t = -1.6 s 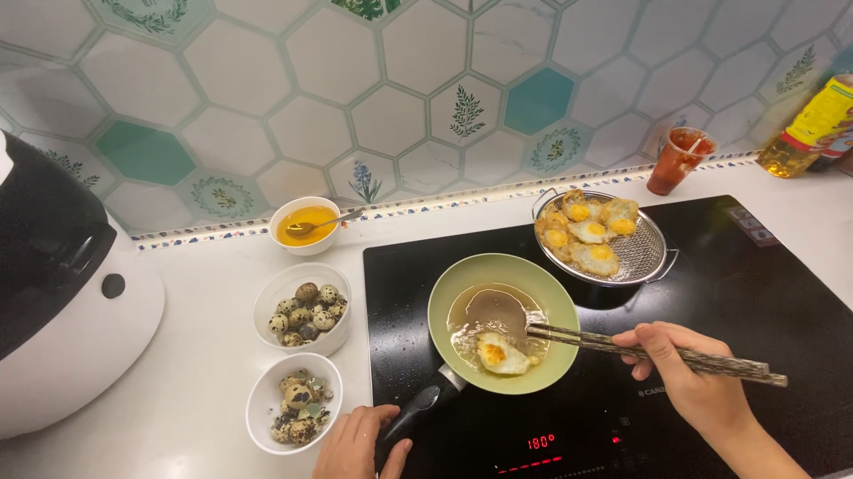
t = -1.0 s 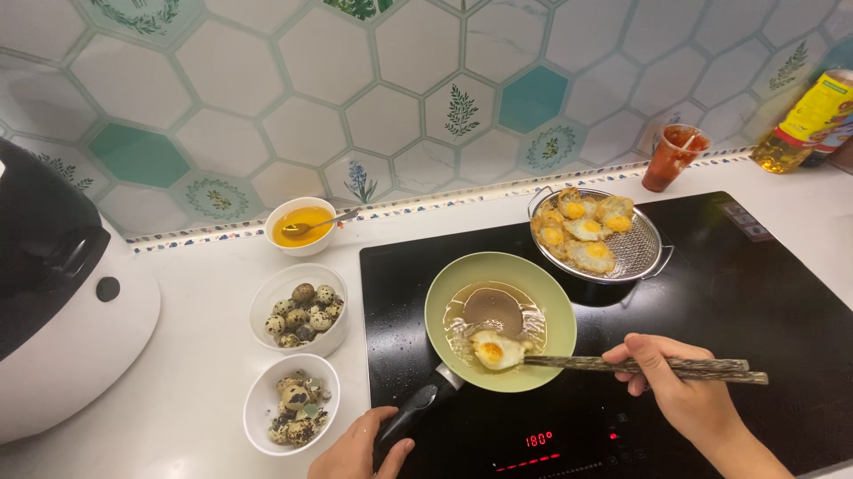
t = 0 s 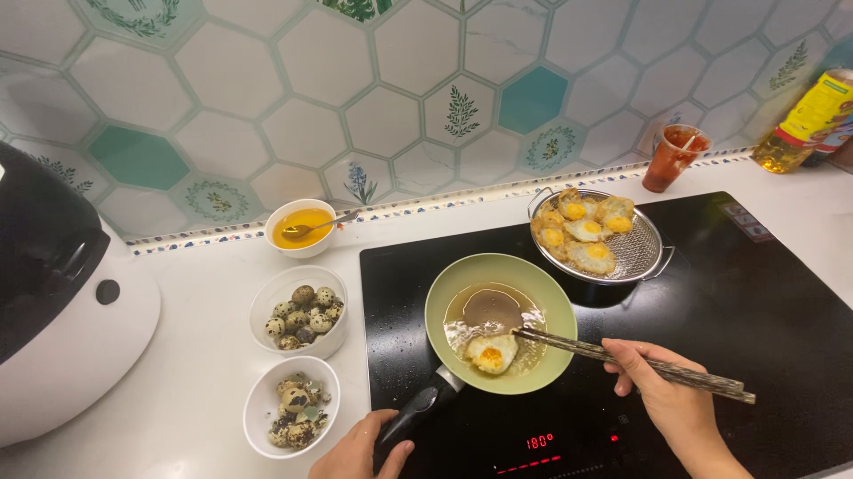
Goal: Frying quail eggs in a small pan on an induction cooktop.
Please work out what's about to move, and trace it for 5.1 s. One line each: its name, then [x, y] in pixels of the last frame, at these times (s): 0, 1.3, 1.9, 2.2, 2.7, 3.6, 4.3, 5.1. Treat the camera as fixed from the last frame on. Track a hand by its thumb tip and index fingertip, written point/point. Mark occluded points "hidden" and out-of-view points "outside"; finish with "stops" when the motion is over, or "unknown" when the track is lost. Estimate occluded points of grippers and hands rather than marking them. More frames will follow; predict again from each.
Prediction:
pair of dark wooden chopsticks: [633, 363] [613, 351] [640, 341] [619, 398] [612, 404] [647, 361] [646, 356] [646, 353]
right hand: [617, 346]/[606, 345] [592, 343]/[586, 334] [650, 312]/[620, 329] [604, 383]/[589, 390] [602, 389]/[581, 396] [654, 333]/[626, 349] [655, 329]/[627, 345] [656, 325]/[628, 342]

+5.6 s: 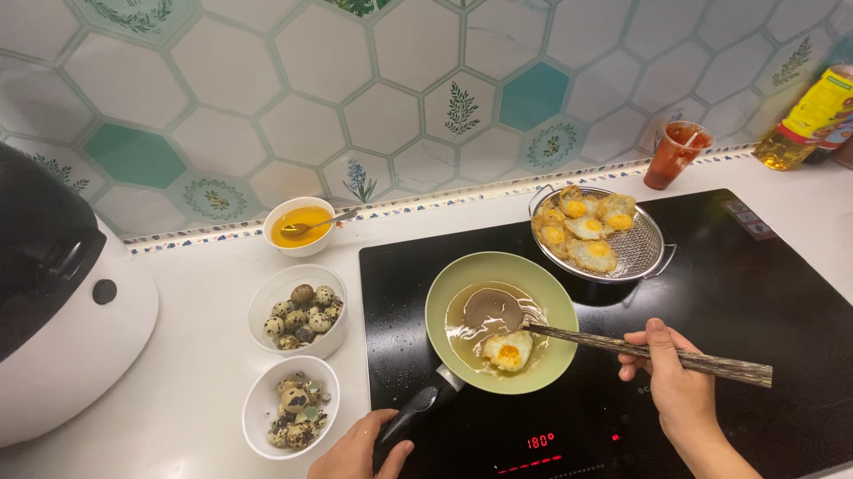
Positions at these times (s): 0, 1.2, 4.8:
pair of dark wooden chopsticks: [648, 351] [632, 391] [653, 346]
left hand: [407, 445]/[391, 408] [406, 446]/[390, 411] outside
right hand: [656, 323]/[628, 339] [623, 368]/[601, 382] [663, 316]/[631, 337]

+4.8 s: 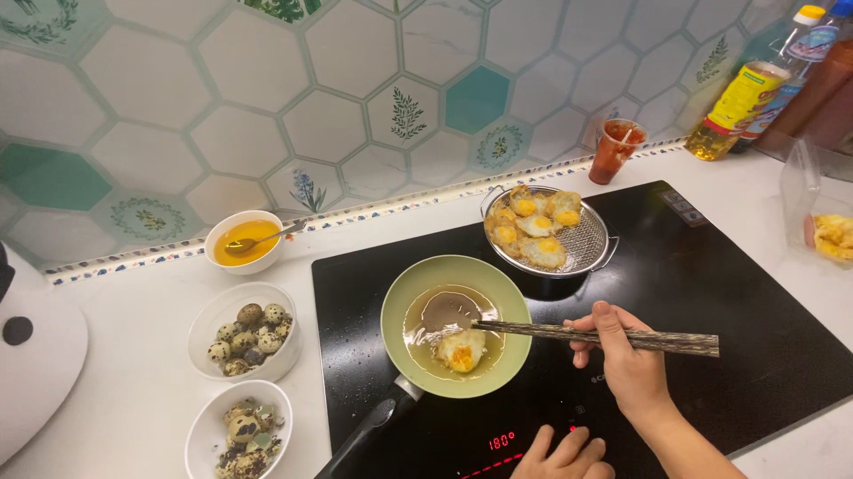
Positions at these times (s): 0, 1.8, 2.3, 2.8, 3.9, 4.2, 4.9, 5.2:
pair of dark wooden chopsticks: [596, 335] [659, 232] [662, 256] [635, 246] [622, 259] [590, 265] [631, 272] [645, 236]
fried quail egg: [461, 351] [573, 222] [567, 238] [558, 241] stops
right hand: [603, 307]/[576, 328] [650, 216]/[638, 228] [636, 242]/[628, 248] [604, 240]/[608, 240] [595, 250]/[593, 251] [575, 272]/[581, 263] [610, 261]/[600, 264] [642, 230]/[634, 230]

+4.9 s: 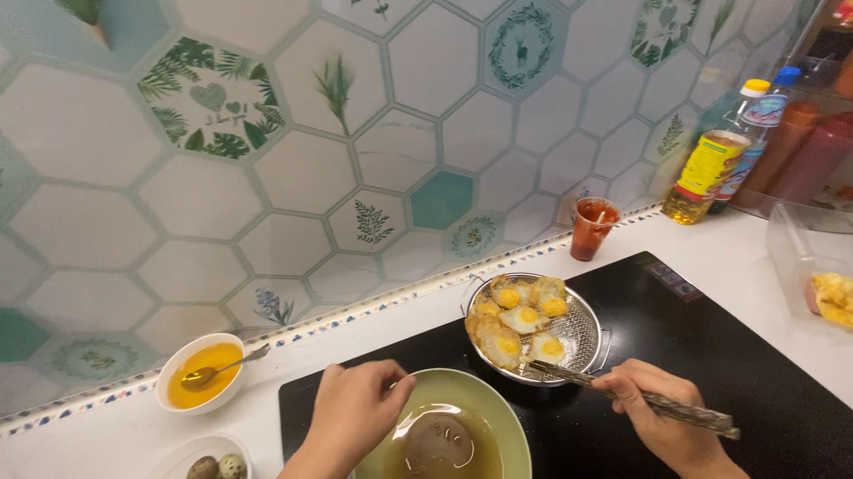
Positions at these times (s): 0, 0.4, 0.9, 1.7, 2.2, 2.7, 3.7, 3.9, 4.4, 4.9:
pair of dark wooden chopsticks: [634, 395] [647, 350] outside outside outside outside outside stops
left hand: [410, 382]/[405, 387] outside outside outside outside outside outside outside outside/[419, 463] outside/[423, 457]
right hand: [609, 381]/[598, 382] [638, 349]/[629, 345] outside outside outside outside [492, 469]/[485, 443] outside/[478, 455] outside outside/[432, 478]

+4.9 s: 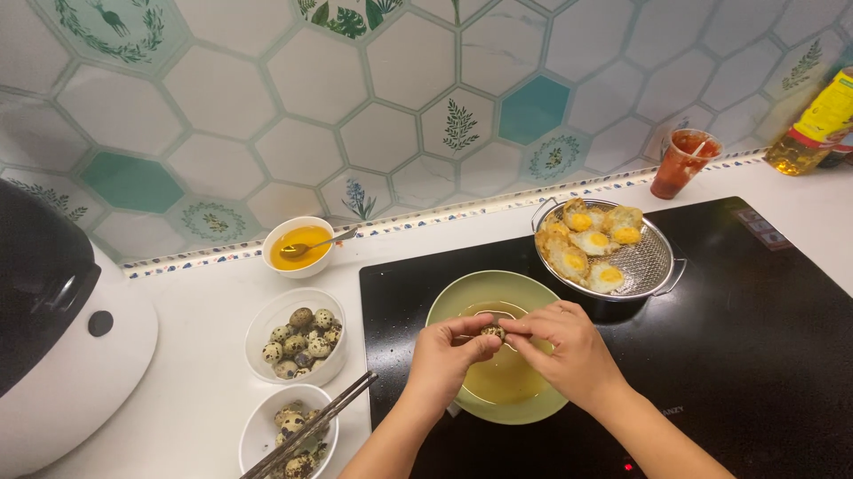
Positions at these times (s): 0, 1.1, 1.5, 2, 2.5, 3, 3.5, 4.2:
pair of dark wooden chopsticks: [309, 427] [309, 427] [309, 427] [309, 427] [309, 427] [300, 448] [298, 425] [647, 324]
speckled quail egg shell: [492, 334] [505, 346] [511, 324] [513, 334] [401, 380] [278, 430] hidden hidden
left hand: [494, 340]/[492, 319] [498, 354]/[501, 329] [494, 346]/[507, 338] [496, 353]/[511, 333] [334, 383]/[326, 359] outside/[255, 459] outside/[244, 466] [467, 404]/[453, 374]
right hand: [514, 341]/[505, 324] [520, 336]/[515, 330] [533, 335]/[528, 326] [531, 336]/[532, 333] [400, 372]/[401, 367] [298, 413]/[302, 406] [346, 417]/[324, 398] [595, 317]/[588, 314]

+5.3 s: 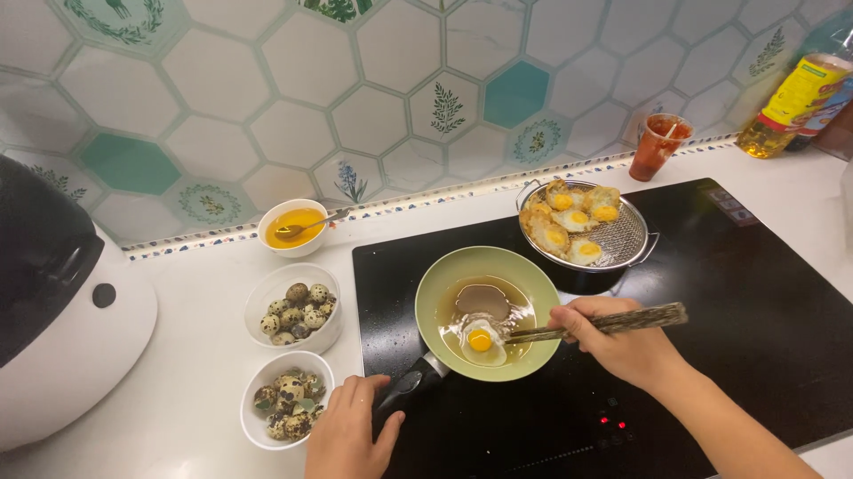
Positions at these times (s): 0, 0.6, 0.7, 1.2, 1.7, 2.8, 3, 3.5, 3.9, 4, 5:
pair of dark wooden chopsticks: [597, 326] [625, 295] [627, 294] [627, 302] [627, 313] [623, 305] [623, 305] [602, 312] [601, 317] [599, 316] [617, 289]
left hand: [397, 416]/[384, 375] [399, 426]/[379, 382] [398, 422]/[382, 386] [398, 415]/[388, 382] [398, 424]/[384, 397] [406, 426]/[391, 391] [408, 428]/[391, 390] [409, 428]/[390, 392] [408, 429]/[389, 392] [409, 428]/[390, 392] [528, 445]/[537, 427]
right hand: [556, 315]/[556, 327] [615, 269]/[592, 291] [624, 262]/[592, 289] [623, 276]/[602, 295] [620, 279]/[602, 310] [613, 273]/[596, 300] [615, 275]/[597, 302] [588, 286]/[574, 311] [583, 292]/[570, 316] [582, 292]/[570, 317] [627, 257]/[593, 282]

